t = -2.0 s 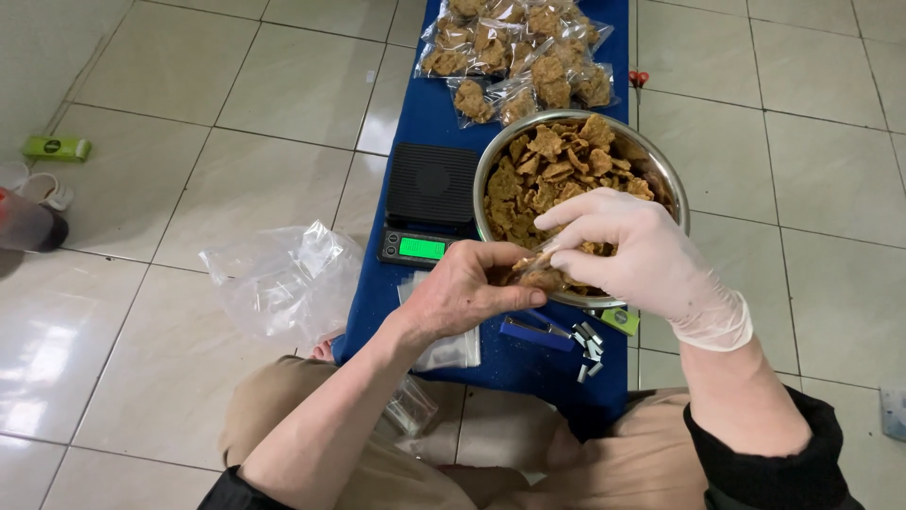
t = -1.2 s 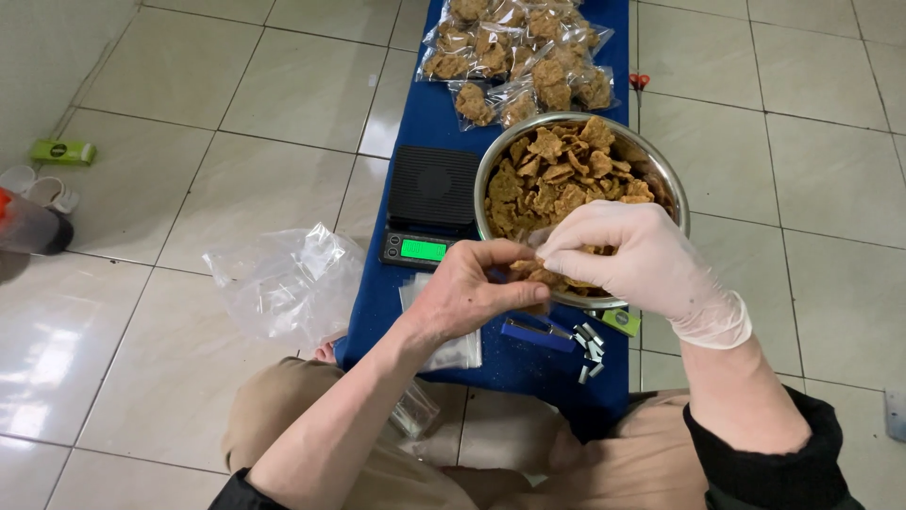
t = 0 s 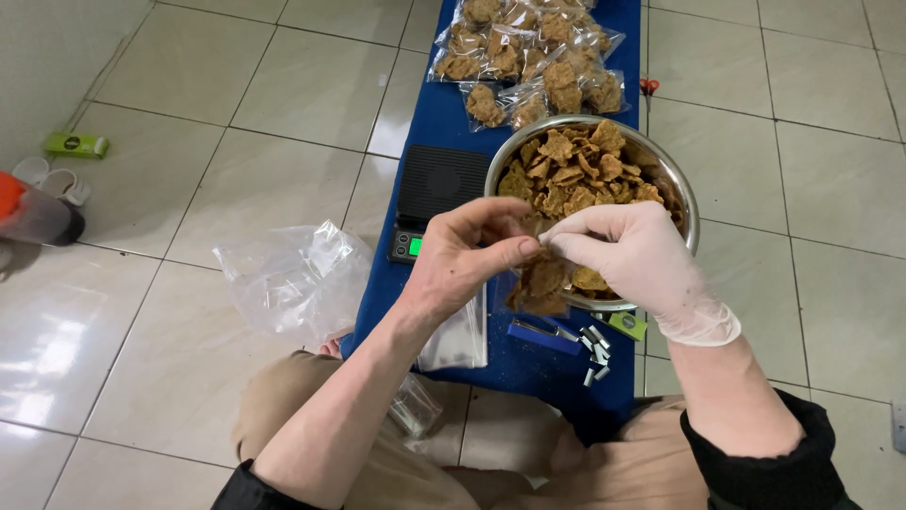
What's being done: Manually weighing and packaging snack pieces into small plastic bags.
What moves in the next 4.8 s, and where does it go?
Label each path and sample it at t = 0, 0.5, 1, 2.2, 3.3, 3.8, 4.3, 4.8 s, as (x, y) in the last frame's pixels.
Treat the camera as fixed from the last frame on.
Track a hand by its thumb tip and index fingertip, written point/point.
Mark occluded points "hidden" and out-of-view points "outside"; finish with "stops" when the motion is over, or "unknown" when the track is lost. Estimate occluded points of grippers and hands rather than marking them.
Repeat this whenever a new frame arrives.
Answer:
small clear plastic bag of snack pieces: (538, 275) (513, 256) (428, 166) (424, 187) (424, 187) (424, 187) (424, 183) (509, 231)
left hand: (535, 247)/(527, 212) (490, 233)/(496, 225) (397, 161)/(397, 156) (378, 156)/(370, 194) (401, 178)/(361, 204) (403, 177)/(359, 201) (393, 183)/(395, 183) (486, 214)/(494, 215)
right hand: (557, 242)/(546, 235) (543, 233)/(529, 229) (558, 228)/(541, 221) (561, 244)/(554, 238) (571, 239)/(564, 235) (573, 240)/(565, 236) (573, 240)/(565, 234) (558, 235)/(557, 172)

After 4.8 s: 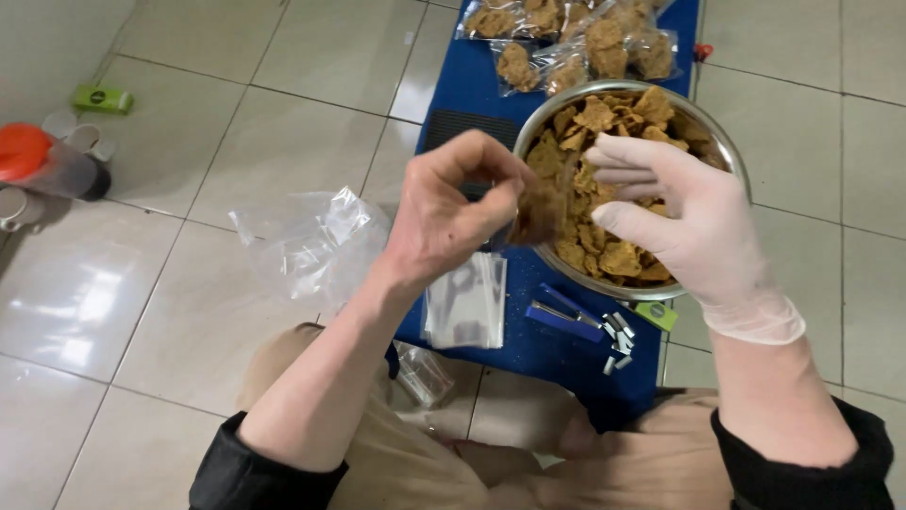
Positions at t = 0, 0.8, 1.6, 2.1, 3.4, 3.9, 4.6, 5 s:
small clear plastic bag of snack pieces: (538, 205) (498, 150) (480, 151) (497, 158) (550, 234) (555, 223) (544, 242) (448, 156)
left hand: (514, 184)/(523, 186) (508, 189)/(508, 147) (506, 179)/(498, 140) (519, 190)/(510, 152) (556, 258)/(563, 228) (551, 250)/(565, 222) (540, 222)/(537, 217) (429, 130)/(434, 129)
right hand: (593, 212)/(598, 140) (601, 180)/(595, 161) (608, 176)/(602, 171) (579, 170)/(585, 175) (576, 229)/(574, 241) (597, 189)/(568, 201) (570, 226)/(566, 232) (582, 202)/(568, 186)

